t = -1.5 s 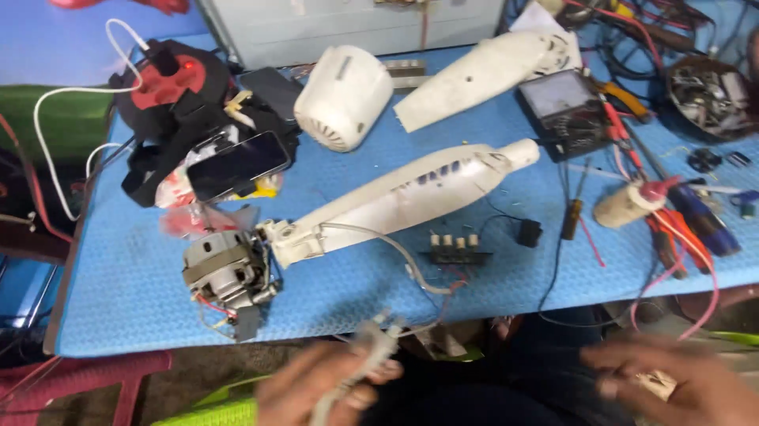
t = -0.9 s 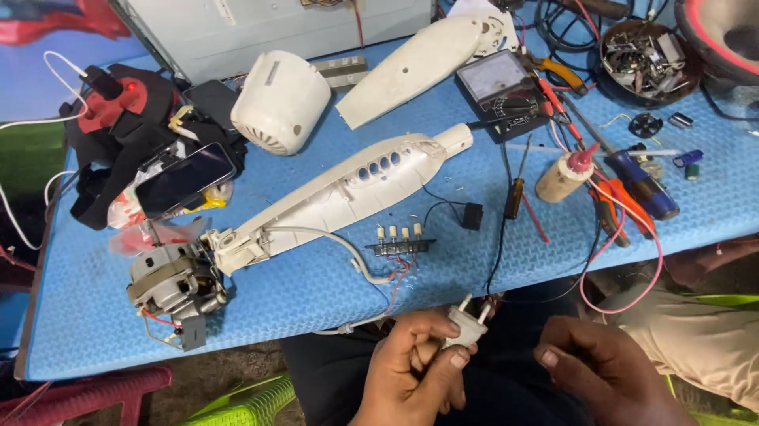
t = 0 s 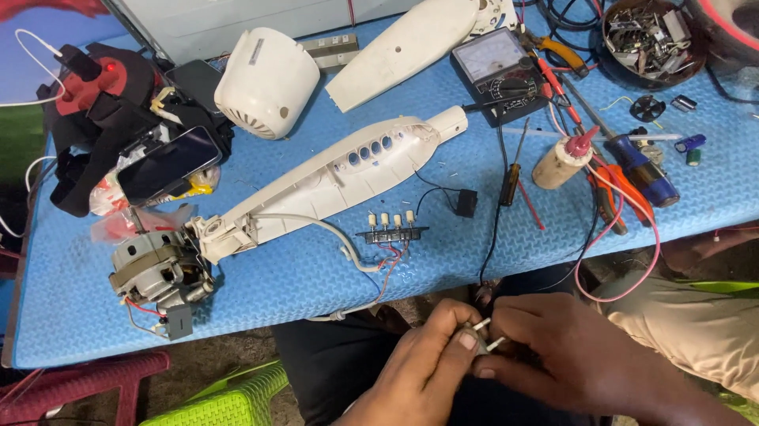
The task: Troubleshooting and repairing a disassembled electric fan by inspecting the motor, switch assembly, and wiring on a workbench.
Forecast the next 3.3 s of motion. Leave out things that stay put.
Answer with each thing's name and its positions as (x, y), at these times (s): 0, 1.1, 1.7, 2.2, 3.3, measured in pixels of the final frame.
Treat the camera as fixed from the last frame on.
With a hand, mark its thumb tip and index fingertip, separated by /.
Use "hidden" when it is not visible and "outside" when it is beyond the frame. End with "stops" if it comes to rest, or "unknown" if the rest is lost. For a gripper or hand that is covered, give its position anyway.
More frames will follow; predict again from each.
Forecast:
white two-pin plug with cord: (478, 343) (463, 335) (458, 330) (458, 327) (484, 326)
left hand: (470, 337)/(477, 335) (485, 316)/(487, 339) (482, 311)/(486, 331) (482, 308)/(485, 330) (468, 312)/(480, 331)
right hand: (475, 370)/(512, 356) (479, 355)/(517, 353) (476, 354)/(507, 349) (476, 353)/(503, 348) (495, 308)/(470, 296)

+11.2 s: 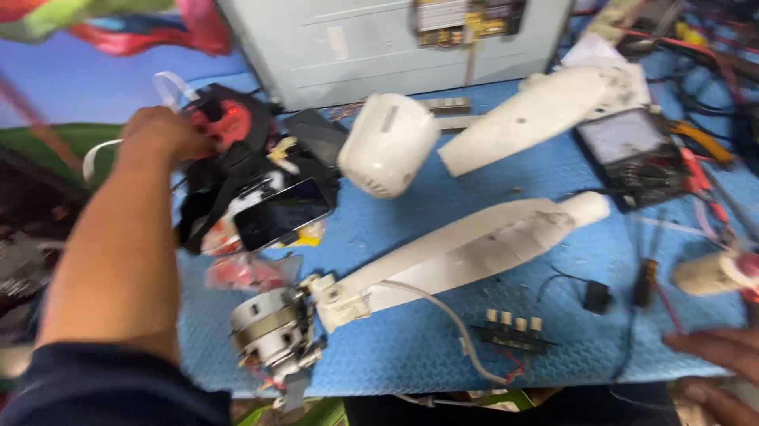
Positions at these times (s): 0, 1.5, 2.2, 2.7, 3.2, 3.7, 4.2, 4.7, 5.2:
white two-pin plug with cord: hidden hidden hidden (179, 328) (380, 417) outside outside stops
left hand: (226, 147)/(189, 143) (223, 146)/(194, 146) (194, 119)/(167, 122) (120, 391)/(139, 316) unknown
right hand: (693, 391)/(674, 340) (432, 319)/(422, 234) (430, 317)/(422, 232) (569, 361)/(556, 264) outside outside (641, 325)/(626, 285) (470, 257)/(445, 235) (475, 234)/(447, 224)

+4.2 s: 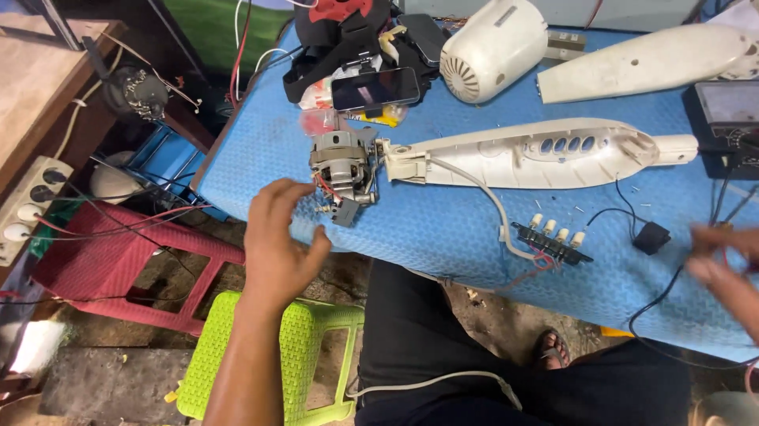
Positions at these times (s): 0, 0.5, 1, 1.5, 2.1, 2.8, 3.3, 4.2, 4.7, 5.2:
metal fan motor: (342, 162) (341, 161) (339, 162) (339, 164) (345, 163) (389, 170) (388, 168) (391, 165) (387, 170) (385, 170)
long white fan housing with button holes: (528, 156) (519, 161) (509, 149) (507, 152) (508, 141) (539, 126) (548, 118) stops
left hand: (315, 228)/(313, 190) (335, 225)/(347, 188) (339, 224)/(342, 182) (339, 219)/(339, 181) (344, 209)/(326, 170) (407, 224)/(390, 189) (421, 218)/(406, 188) (428, 214)/(412, 181) (424, 217)/(412, 181) (419, 227)/(384, 162)
right hand: (688, 268)/(686, 233) (537, 148)/(519, 126) (550, 124)/(526, 110) (561, 130)/(531, 120) (548, 115)/(535, 112) (583, 90)/(565, 90) (606, 97)/(597, 68) (695, 325)/(704, 299) (486, 265)/(489, 217) (421, 225)/(417, 183)

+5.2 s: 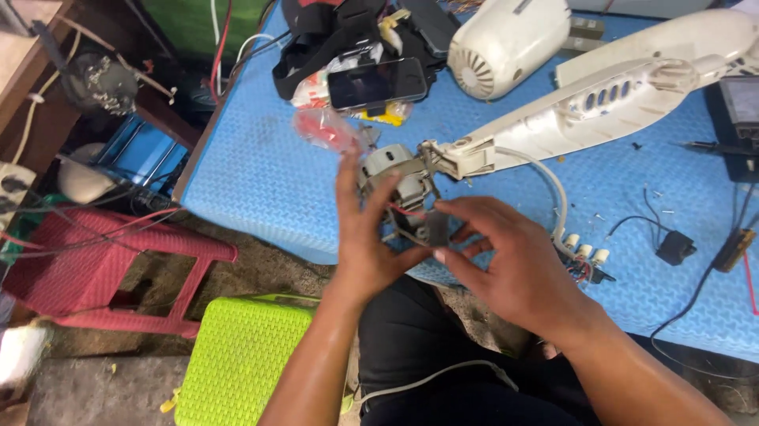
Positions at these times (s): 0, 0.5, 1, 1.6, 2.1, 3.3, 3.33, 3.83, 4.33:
white two-pin plug with cord: (503, 376) (503, 376) (503, 376) (503, 376) (503, 376) (503, 376) (503, 376) (518, 389) (560, 412)
metal fan motor: (396, 180) (397, 180) (420, 180) (477, 187) (486, 189) (479, 191) stops
long white fan housing with button holes: (569, 118) (554, 123) (572, 98) (614, 92) (631, 98) (639, 102) stops
black switch assembly with white buttons: (582, 264) (582, 264) (582, 264) (582, 264) (582, 264) (579, 261) (580, 260) (598, 271) (620, 257)
left hand: (436, 243)/(399, 174) (407, 241)/(385, 158) (437, 246)/(409, 165) (503, 249)/(475, 172) (507, 241)/(475, 171) (424, 287)/(408, 280) (422, 285)/(407, 281) (416, 280)/(413, 279) (465, 402)/(462, 391)
right hand: (444, 249)/(439, 201) (574, 114)/(554, 87) (604, 60)/(586, 55) (641, 66)/(622, 58) (676, 126)/(687, 95) (590, 293)/(599, 245) (591, 292)/(599, 245) (609, 289)/(615, 258) (630, 277)/(631, 249)

